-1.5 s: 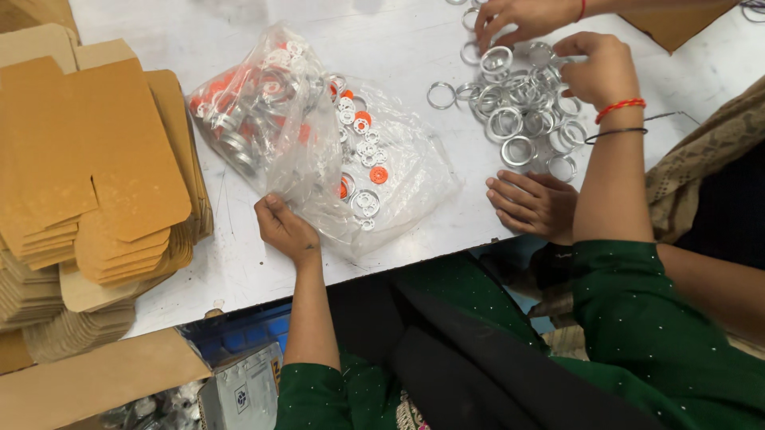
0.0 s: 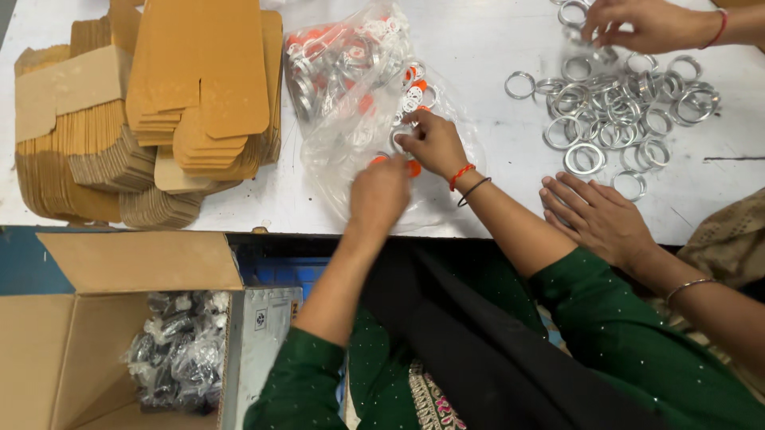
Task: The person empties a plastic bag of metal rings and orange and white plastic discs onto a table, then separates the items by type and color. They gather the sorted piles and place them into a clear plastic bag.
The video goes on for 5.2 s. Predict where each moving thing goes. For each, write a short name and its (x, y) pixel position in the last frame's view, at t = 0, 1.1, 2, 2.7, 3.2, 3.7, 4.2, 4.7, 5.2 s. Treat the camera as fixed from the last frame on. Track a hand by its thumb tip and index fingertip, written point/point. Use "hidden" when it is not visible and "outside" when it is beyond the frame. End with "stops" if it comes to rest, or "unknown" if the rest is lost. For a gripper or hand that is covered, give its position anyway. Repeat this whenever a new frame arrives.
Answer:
small bunch of metal rings: hidden hidden (357, 140) (365, 159) (434, 154) (606, 110) hidden hidden hidden
left hand: (400, 172)/(397, 167) (361, 172)/(370, 159) (358, 145)/(351, 137) (373, 159)/(374, 163) (458, 164)/(435, 152) (469, 187)/(456, 159) (373, 198)/(352, 153) (357, 153)/(354, 149) (346, 111)/(344, 102)
right hand: (400, 136)/(408, 125) (400, 175)/(387, 170) (405, 164)/(399, 162) (399, 187)/(392, 173) (446, 145)/(442, 132) (586, 120)/(618, 89) (601, 114)/(604, 101) (495, 145)/(493, 133) (399, 117)/(385, 99)

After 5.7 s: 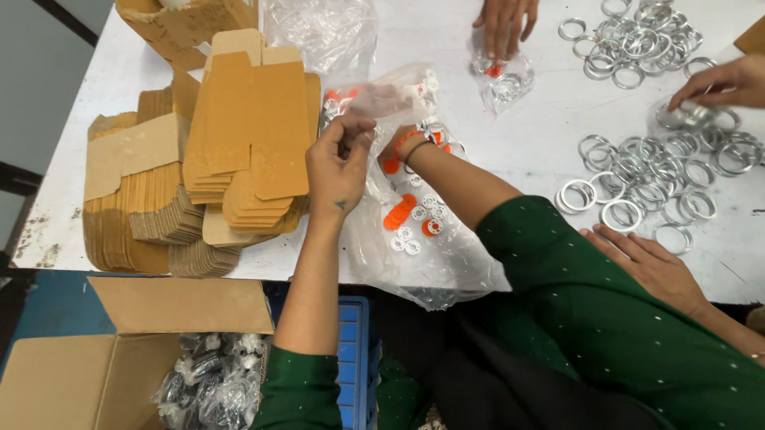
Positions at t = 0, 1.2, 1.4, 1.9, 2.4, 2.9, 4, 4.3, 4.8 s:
stack of metal rings: hidden (429, 177) (432, 171) (436, 189) (453, 200) (467, 192) (667, 169) hidden hidden
left hand: (365, 135)/(369, 128) (371, 171)/(368, 154) (412, 198)/(406, 186) (416, 185)/(404, 188) (422, 180)/(414, 180) (425, 180)/(416, 181) (399, 189)/(384, 163) (371, 189)/(372, 169) (385, 203)/(387, 182)
right hand: (343, 109)/(335, 104) (439, 164)/(432, 148) (436, 170)/(429, 152) (443, 188)/(428, 175) (469, 194)/(455, 182) (461, 188)/(452, 176) (671, 158)/(700, 135) (597, 143)/(604, 128) (411, 212)/(408, 202)

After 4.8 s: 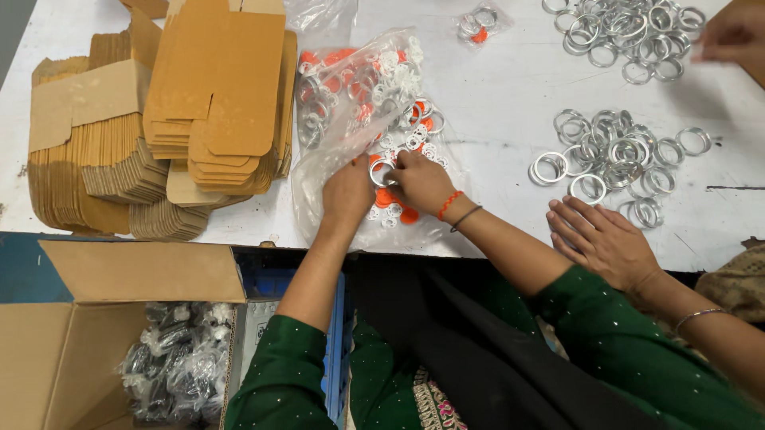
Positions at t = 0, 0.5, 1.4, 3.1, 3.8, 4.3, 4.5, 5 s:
small bunch of metal rings: (382, 172) (356, 153) (401, 160) hidden hidden hidden hidden hidden
bunch of shiny metal rings: hidden hidden hidden hidden hidden (383, 141) (395, 131) (401, 130)
left hand: (364, 178)/(367, 157) (365, 156)/(355, 163) (391, 178)/(386, 171) outside/(572, 421) (376, 147)/(361, 141) (369, 148)/(362, 138) (379, 147)/(363, 136) (365, 143)/(358, 145)
right hand: (391, 188)/(388, 178) (413, 155)/(415, 152) (417, 162)/(412, 160) (480, 140)/(473, 129) (398, 146)/(387, 119) (405, 140)/(409, 131) (410, 138)/(412, 129) (396, 150)/(401, 139)

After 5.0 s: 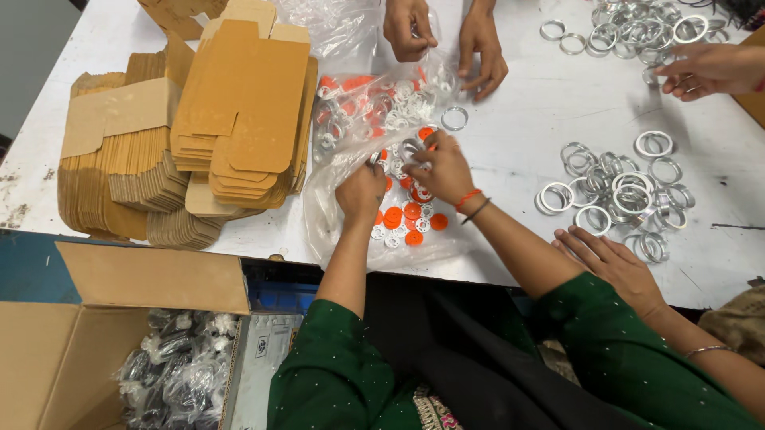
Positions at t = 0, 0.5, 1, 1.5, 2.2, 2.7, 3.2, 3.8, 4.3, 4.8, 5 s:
bunch of shiny metal rings: (412, 153) (491, 177) (634, 182) (645, 202) (632, 200) hidden hidden hidden hidden hidden hidden
handful of metal rings: hidden hidden hidden hidden hidden (419, 175) (530, 152) (578, 167) hidden hidden hidden
left hand: (377, 164)/(369, 165) (375, 161)/(370, 159) (369, 173)/(369, 171) (363, 174)/(367, 172) (368, 176)/(374, 173) (419, 175)/(419, 171) (531, 148)/(538, 148) (602, 151)/(578, 155) (527, 185)/(525, 171) (390, 210)/(375, 179) (401, 166)/(395, 140)
right hand: (406, 172)/(412, 162) (497, 175)/(484, 173) (629, 173)/(627, 165) (630, 200)/(632, 197) (605, 201)/(627, 202) (613, 194)/(631, 195) (604, 221)/(619, 212) (595, 235)/(605, 225) (583, 232)/(592, 220) (432, 207)/(421, 194) (436, 169)/(423, 149)

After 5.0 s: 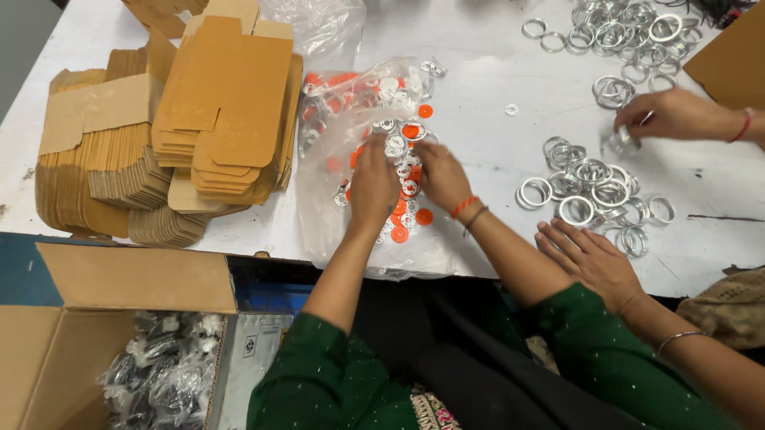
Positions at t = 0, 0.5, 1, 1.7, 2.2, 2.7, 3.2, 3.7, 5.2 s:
single metal ring: hidden hidden (425, 153) (596, 181) hidden hidden hidden hidden hidden
small bunch of metal rings: hidden hidden hidden (388, 199) (368, 187) (407, 201) (562, 160) hidden hidden
left hand: (391, 166)/(384, 141) (383, 171)/(376, 169) (384, 197)/(363, 176) (395, 217)/(392, 210) (360, 185)/(362, 192) (410, 204)/(414, 210) (430, 241)/(427, 229) (396, 260)/(397, 248) (411, 260)/(411, 251)
right hand: (425, 169)/(411, 149) (415, 158)/(422, 159) (452, 154)/(444, 147) (586, 182)/(596, 168) (448, 203)/(450, 178) (399, 217)/(390, 188) (558, 171)/(564, 146) (439, 129)/(440, 106) (483, 134)/(468, 122)

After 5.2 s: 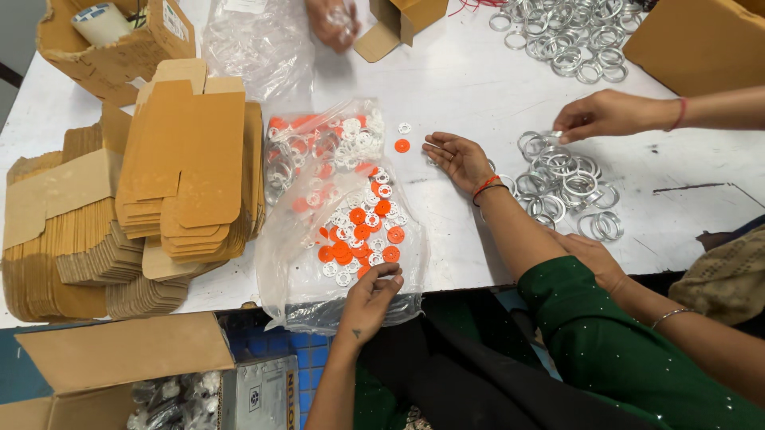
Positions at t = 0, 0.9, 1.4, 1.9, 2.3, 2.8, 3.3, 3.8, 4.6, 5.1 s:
handful of metal rings: hidden hidden hidden hidden hidden hidden hidden (380, 195) (384, 189) (407, 195)
left hand: (399, 280)/(398, 270) (340, 225)/(302, 213) (384, 248)/(384, 244) (348, 212)/(324, 198) (339, 201)/(328, 202) (350, 211)/(342, 211) (357, 209)/(350, 209) (362, 237)/(355, 222) (334, 220)/(329, 207) (409, 202)/(421, 201)
right hand: (448, 144)/(432, 134) (378, 232)/(361, 223) (357, 214)/(352, 206) (332, 191)/(328, 173) (327, 181)/(326, 158) (310, 190)/(301, 172) (308, 183)/(300, 168) (375, 187)/(361, 175) (383, 183)/(377, 160) (406, 218)/(394, 192)

